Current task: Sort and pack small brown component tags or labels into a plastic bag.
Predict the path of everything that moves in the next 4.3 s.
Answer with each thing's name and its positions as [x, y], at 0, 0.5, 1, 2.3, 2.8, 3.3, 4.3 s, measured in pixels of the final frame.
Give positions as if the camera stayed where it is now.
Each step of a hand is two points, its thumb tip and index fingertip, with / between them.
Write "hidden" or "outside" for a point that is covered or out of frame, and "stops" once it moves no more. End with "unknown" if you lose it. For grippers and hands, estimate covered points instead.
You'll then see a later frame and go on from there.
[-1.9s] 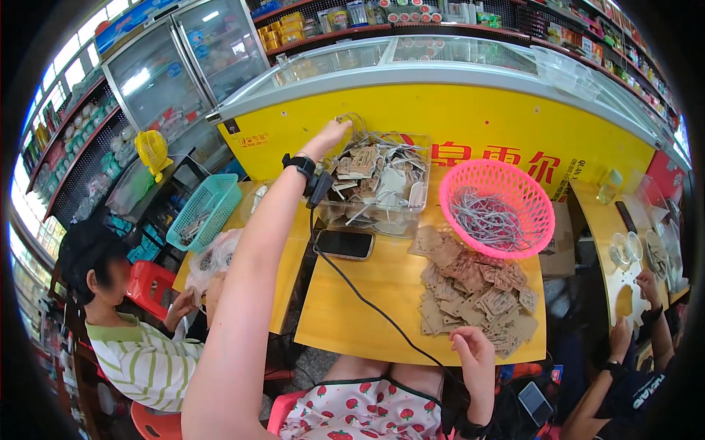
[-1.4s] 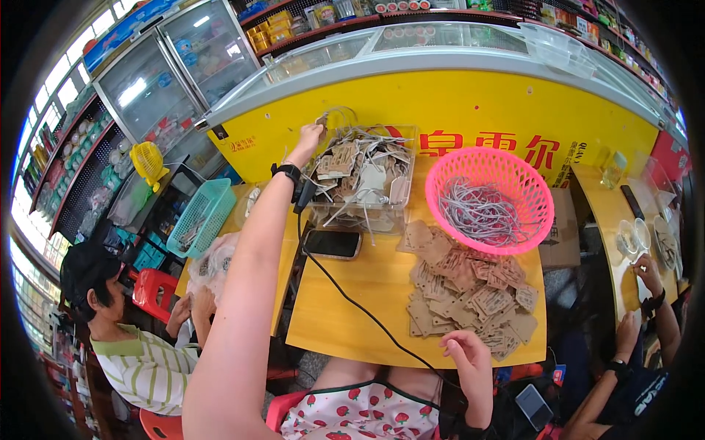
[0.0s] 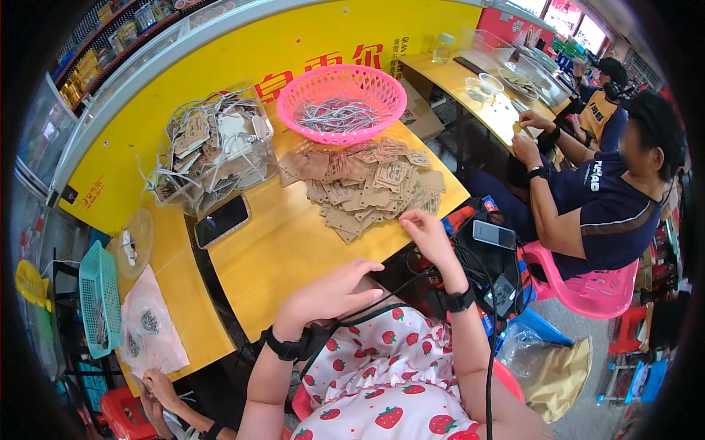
left hand: [378, 292]/[378, 268] [370, 287]/[369, 270] [353, 270]/[358, 261] [340, 281]/[348, 274] [338, 271]/[338, 268] [332, 271]/[330, 274] [334, 275]/[335, 273]
right hand: [403, 222]/[403, 218] [472, 87]/[467, 83] [445, 140]/[442, 143] [385, 178]/[385, 183] [433, 214]/[432, 216] [428, 217]/[426, 219] [436, 203]/[435, 203]

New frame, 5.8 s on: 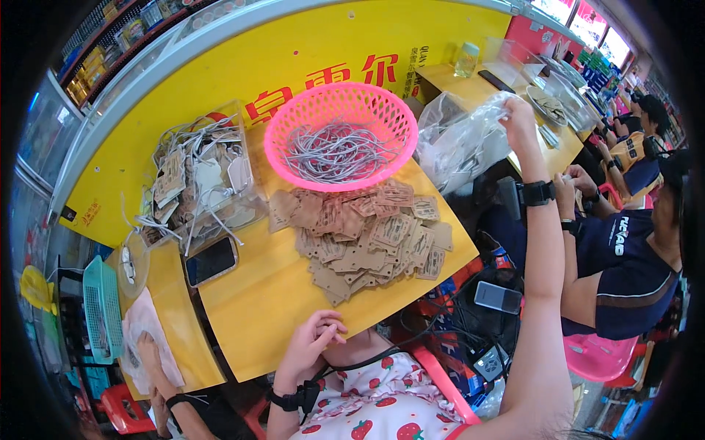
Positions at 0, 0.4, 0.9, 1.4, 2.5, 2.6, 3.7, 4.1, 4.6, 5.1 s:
clear plastic bag of gray tags: [463, 143] [493, 116] [469, 289] outside [362, 435] [368, 427] [326, 382] [297, 407] [328, 389] [337, 398]
left hand: [334, 326]/[338, 317] [337, 325]/[341, 314] [329, 346]/[325, 326] outside/[230, 415] [331, 431]/[330, 413] [324, 426]/[325, 413] [142, 400]/[144, 390] [193, 401]/[194, 399] [200, 394]/[203, 392] [224, 397]/[231, 390]
right hand: [505, 102]/[499, 98] [568, 70]/[562, 61] unknown

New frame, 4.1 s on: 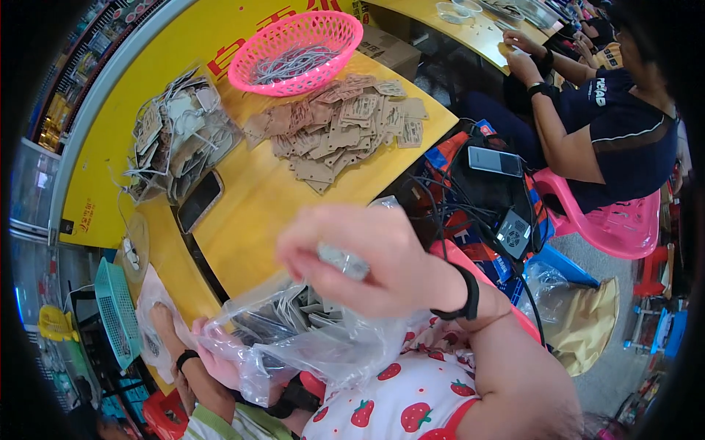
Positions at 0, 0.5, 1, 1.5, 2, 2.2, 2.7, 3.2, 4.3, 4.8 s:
clear plastic bag of gray tags: [308, 324] [337, 293] [344, 293] [335, 296] [324, 354] [326, 348] [313, 355] [306, 351] [319, 355] [307, 366]
small stack of gray tags: hidden hidden hidden hidden hidden hidden hidden hidden [273, 188] [268, 220]
left hand: [197, 338]/[196, 333] [200, 324]/[203, 318] [220, 311]/[226, 302] [273, 347]/[257, 338] [268, 394]/[262, 383] [273, 391]/[267, 380] [269, 369]/[265, 355] [250, 359]/[249, 344] [267, 373]/[267, 360] [270, 376]/[247, 340]
right hand: [308, 260]/[301, 253] [478, 105]/[449, 116] [449, 4]/[411, 10] [347, 332]/[328, 330] [373, 336]/[371, 328] [337, 323]/[329, 319] [295, 307]/[290, 306] [290, 310]/[283, 312] [269, 197]/[277, 183] [335, 320]/[321, 303]

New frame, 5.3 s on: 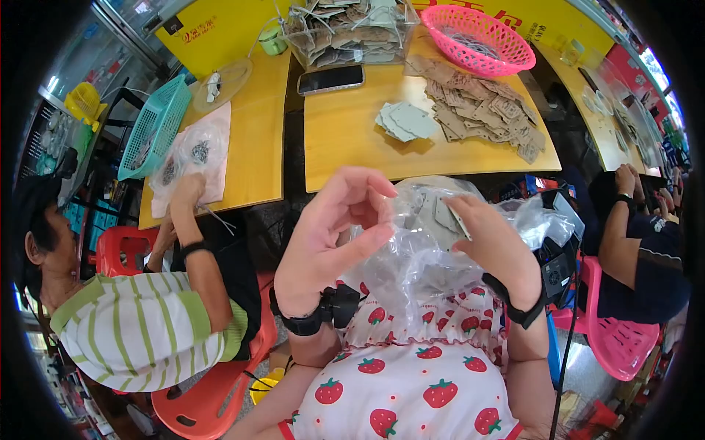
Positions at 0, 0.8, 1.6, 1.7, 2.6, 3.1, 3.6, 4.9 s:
clear plastic bag of gray tags: [424, 244] [440, 245] [438, 239] [438, 239] [428, 233] [444, 241] [443, 264] [426, 242]
stack of gray tags: hidden hidden hidden hidden hidden [419, 262] [457, 241] [401, 91]
left hand: [390, 240]/[390, 197] [393, 258]/[399, 224] [370, 256]/[374, 222] [372, 258]/[378, 224] [365, 268]/[373, 241] [370, 272]/[380, 244] [372, 263]/[378, 231] [357, 269]/[371, 243]
right hand: [460, 245]/[447, 204] [475, 227]/[456, 211] [435, 246]/[435, 215] [431, 242]/[429, 209] [426, 251]/[428, 229] [436, 273]/[437, 257] [480, 262]/[481, 225] [406, 77]/[408, 81]

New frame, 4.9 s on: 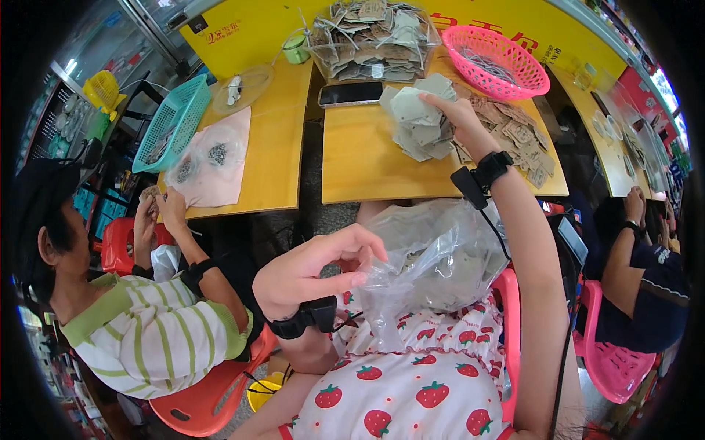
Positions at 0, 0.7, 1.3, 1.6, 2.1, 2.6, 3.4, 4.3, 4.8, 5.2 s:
clear plastic bag of gray tags: [432, 260] [432, 266] [434, 272] [441, 269] [433, 270] [437, 274] [444, 272] [446, 277] [439, 269] [436, 265]
thick stack of gray tags: hidden hidden hidden hidden hidden hidden [422, 275] [461, 264] [492, 231] [513, 226]
left hand: [366, 281]/[381, 258] [362, 274]/[380, 270] [380, 274]/[396, 271] [382, 275]/[401, 274] [358, 275]/[377, 274] [371, 292]/[389, 295] [369, 295]/[390, 296] [361, 268]/[375, 260] [362, 258]/[379, 248] [359, 256]/[376, 244]
right hand: [423, 97]/[424, 101] [452, 222]/[438, 217] [442, 271]/[431, 222] [417, 251]/[408, 216] [449, 255]/[446, 246] [435, 273]/[433, 234] [434, 286]/[432, 269] [474, 273]/[462, 243] [496, 258]/[504, 217] [510, 258]/[514, 203]

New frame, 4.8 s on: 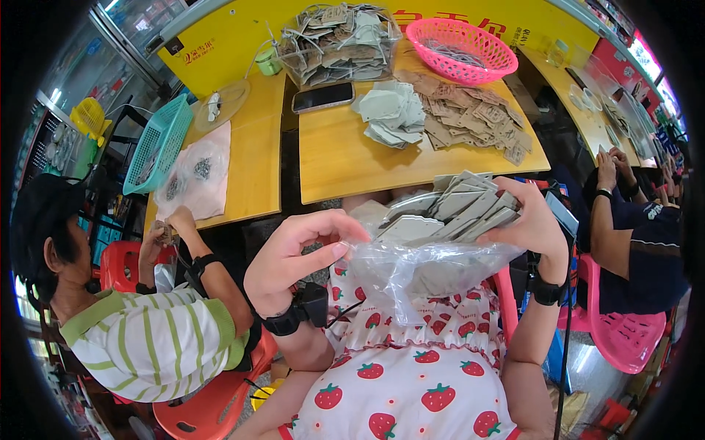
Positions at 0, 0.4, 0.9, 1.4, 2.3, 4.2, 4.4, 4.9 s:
clear plastic bag of gray tags: [424, 253] [420, 248] [425, 245] [428, 249] [437, 251] [451, 211] [454, 204] [448, 188]
thick stack of gray tags: [474, 207] [494, 198] [507, 161] [422, 93] [412, 100] hidden hidden hidden
left hand: [344, 248]/[360, 238] [340, 247]/[357, 234] [344, 259]/[359, 242] [360, 280]/[379, 262] [368, 227]/[358, 212] [539, 145]/[508, 87] [510, 138]/[474, 91] [532, 160]/[479, 102]
right hand: [485, 238]/[488, 196] [500, 237]/[496, 180] [507, 204]/[509, 142] [424, 84]/[418, 81] [499, 156]/[494, 142] [507, 177]/[501, 179] [533, 166]/[514, 188] [548, 159]/[528, 142]

